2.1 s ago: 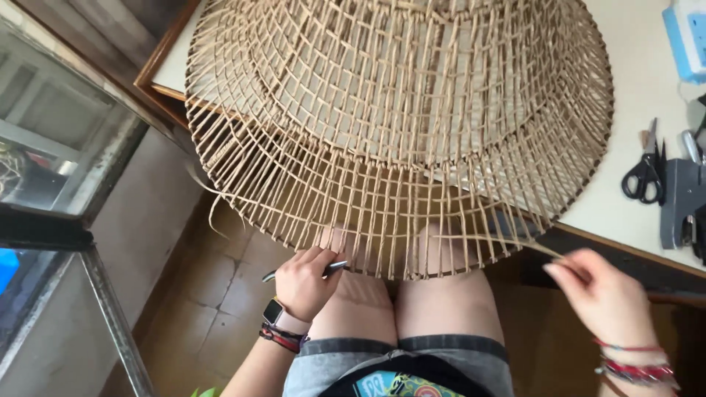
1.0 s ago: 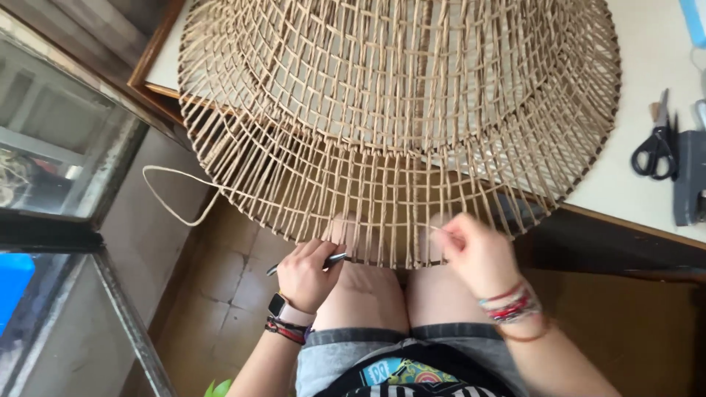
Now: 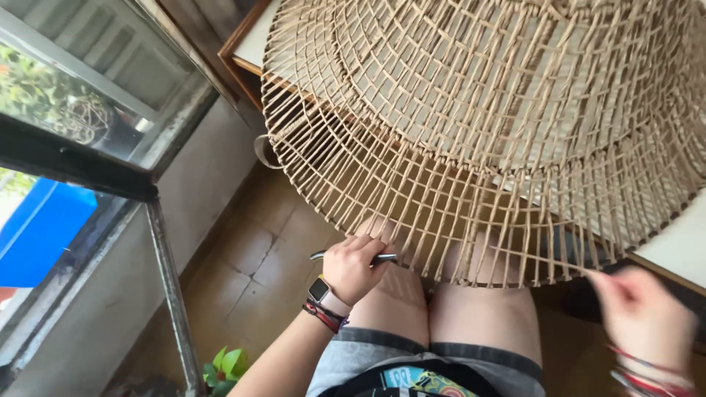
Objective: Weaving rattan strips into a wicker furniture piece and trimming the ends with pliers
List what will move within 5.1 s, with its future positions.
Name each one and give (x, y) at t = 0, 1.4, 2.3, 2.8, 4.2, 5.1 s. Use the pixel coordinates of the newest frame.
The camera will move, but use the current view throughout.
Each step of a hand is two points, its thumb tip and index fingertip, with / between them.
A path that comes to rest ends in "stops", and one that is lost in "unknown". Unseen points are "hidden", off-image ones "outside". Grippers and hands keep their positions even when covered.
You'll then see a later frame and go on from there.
black and yellow needle-nose pliers: (377, 259) (378, 257) (327, 215) (326, 225) (319, 194) (406, 280)
long loose rattan strip: (546, 260) (546, 264) (508, 255) (507, 253) (449, 253) (546, 276)
large bell-shaped wicker frame: (491, 119) (489, 114) (478, 129) (475, 130) (482, 122) (482, 122)
left hand: (391, 249)/(382, 256) (391, 245)/(381, 253) (322, 177)/(333, 156) (322, 194)/(326, 167) (342, 180)/(339, 155) (422, 287)/(436, 241)
right hand: (592, 275)/(613, 293) (582, 280)/(576, 291) (532, 259)/(567, 282) (528, 257)/(565, 282) (463, 261)/(476, 281) (578, 314)/(581, 316)

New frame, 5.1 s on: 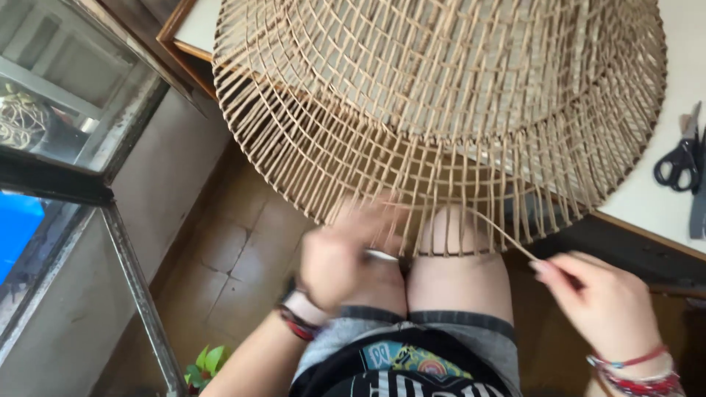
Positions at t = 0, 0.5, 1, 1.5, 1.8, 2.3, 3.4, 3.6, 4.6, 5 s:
black and yellow needle-nose pliers: (376, 256) (357, 274) (404, 297) (347, 244) (402, 288) (342, 229) (390, 274) (304, 232) (394, 274) (427, 294)
long loose rattan strip: (510, 238) (412, 294) (422, 283) (271, 234) (426, 267) (412, 230) (410, 253) (407, 231) (331, 195) (365, 224)
left hand: (393, 261)/(403, 215) (348, 273)/(365, 233) (423, 301)/(428, 272) (332, 238)/(347, 230) (439, 290)/(434, 260) (321, 227)/(350, 220) (387, 255)/(393, 225) (316, 227)/(313, 231) (318, 204)/(324, 195) (353, 230)/(353, 231)
right hand: (540, 270)/(543, 271) (436, 296)/(439, 294) (426, 287)/(424, 281) (489, 274)/(479, 272) (432, 277)/(435, 277) (476, 254)/(471, 248) (429, 260)/(429, 250) (480, 246)/(483, 241) (404, 307)/(391, 306) (442, 332)/(408, 313)

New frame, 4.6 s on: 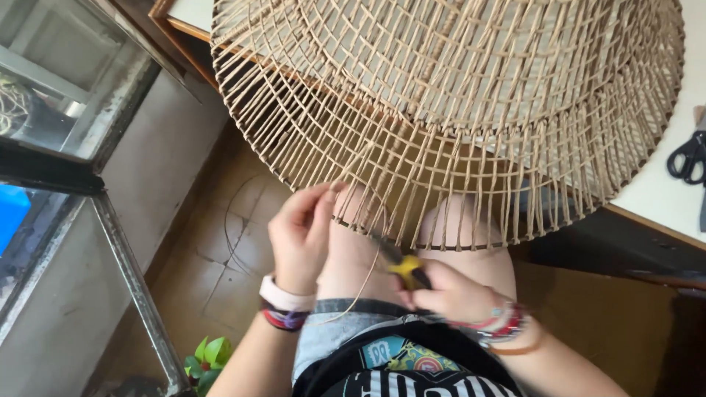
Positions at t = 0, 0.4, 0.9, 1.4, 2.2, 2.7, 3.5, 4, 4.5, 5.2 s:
black and yellow needle-nose pliers: (404, 266) (437, 285) (451, 269) (466, 287) (495, 282) (475, 260) (490, 265) (438, 261) (401, 246) (439, 268)
long loose rattan strip: (344, 185) (376, 215) (396, 224) (417, 220) (450, 221) (445, 225) (410, 214) (394, 228) (303, 180) (328, 188)
left hand: (330, 195)/(336, 185) (365, 221)/(364, 222) (368, 219)/(360, 213) (414, 227)/(404, 230) (446, 229)/(436, 236) (447, 232)/(432, 237) (380, 226)/(358, 220) (391, 238)/(390, 231) (366, 208)/(357, 212) (382, 213)/(375, 218)
right hand: (414, 299)/(401, 298) (452, 324)/(418, 304) (454, 290)/(458, 288) (468, 310)/(445, 304) (507, 311)/(475, 297) (495, 293)/(461, 282) (496, 291)/(490, 284) (449, 289)/(433, 281) (408, 268)/(387, 266) (452, 292)/(424, 288)

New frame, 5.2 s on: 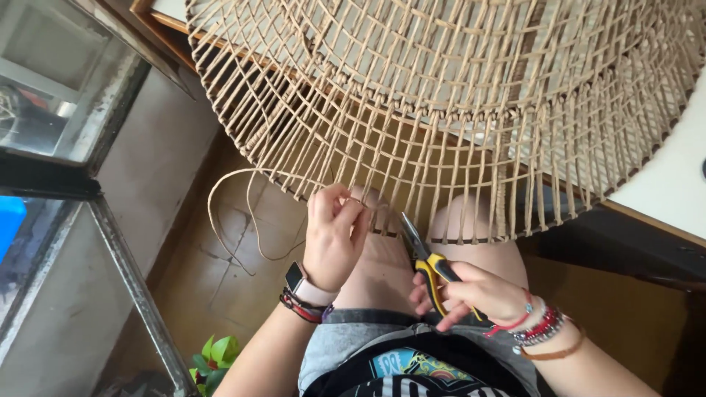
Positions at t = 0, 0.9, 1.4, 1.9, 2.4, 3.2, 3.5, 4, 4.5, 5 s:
black and yellow needle-nose pliers: (430, 266) (465, 270) (474, 252) (534, 306) (335, 224) (354, 226) (352, 227) stops
long loose rattan strip: (309, 181) (416, 216) (424, 220) (465, 220) (426, 209) (465, 215) (443, 217) (444, 217) (432, 213) (432, 215)
left hand: (367, 208)/(360, 213) (413, 224)/(402, 227) (428, 237)/(385, 221) (474, 296)/(482, 272) (350, 223)/(343, 220) (369, 231)/(357, 220) (368, 231)/(360, 220) (363, 231)/(354, 222) stops
right hand: (443, 292)/(415, 286) (471, 297)/(448, 294) (477, 273)/(480, 263) (533, 332)/(528, 286) (454, 228)/(468, 208) (501, 221)/(518, 225) (472, 241)/(482, 225) (468, 246)/(479, 228) (442, 240)/(454, 220) (423, 227)/(444, 227)

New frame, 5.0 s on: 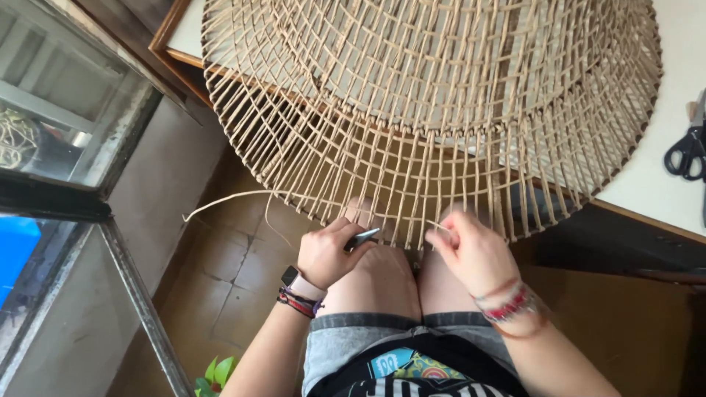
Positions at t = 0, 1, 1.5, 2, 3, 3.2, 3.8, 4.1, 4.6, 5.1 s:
long loose rattan strip: (435, 224) (431, 223) (454, 222) (493, 223) (513, 227) (434, 223) (482, 224) (437, 224) (440, 224) (448, 222)
right hand: (428, 235)/(447, 234) (444, 229)/(462, 236) (484, 228)/(499, 243) (535, 233)/(556, 248) (548, 244)/(567, 266) (442, 241)/(450, 230) (510, 232)/(528, 246) (441, 234)/(458, 237) (458, 231)/(464, 230) (472, 230)/(483, 236)

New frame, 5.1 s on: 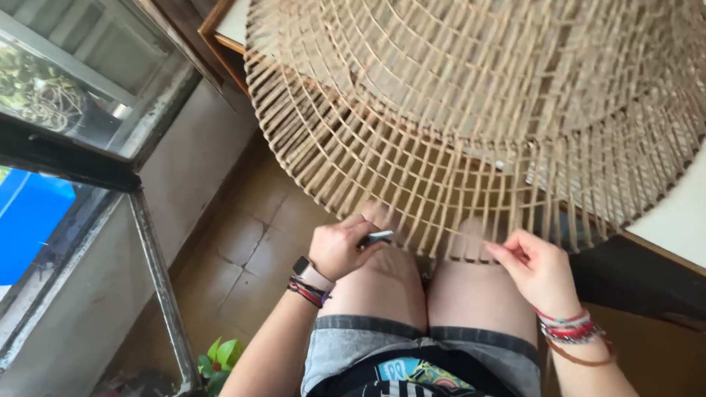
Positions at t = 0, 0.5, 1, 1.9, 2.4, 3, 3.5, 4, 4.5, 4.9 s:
black and yellow needle-nose pliers: (372, 237) (311, 227) (328, 214) (398, 247) (416, 244) (400, 230) (393, 257) (371, 227) (362, 226) (341, 210)
long loose rattan strip: (469, 237) (471, 240) (476, 242) (473, 231) (473, 231) (472, 234) (480, 230) (491, 231) stops
left hand: (385, 245)/(378, 236) (316, 201)/(325, 174) (330, 194)/(331, 157) (379, 237)/(411, 215) (399, 226)/(419, 212) (407, 221)/(410, 209) (399, 251)/(402, 240) (380, 222)/(385, 190) (374, 218)/(376, 190) (362, 203)/(356, 172)
right hand: (492, 249)/(503, 257) (492, 244)/(516, 269) (497, 244)/(530, 266) (494, 232)/(530, 258) (495, 233)/(532, 258) (490, 236)/(526, 264) (498, 228)/(529, 261) (513, 235)/(525, 250) (511, 237)/(524, 256) (515, 237)/(518, 248)

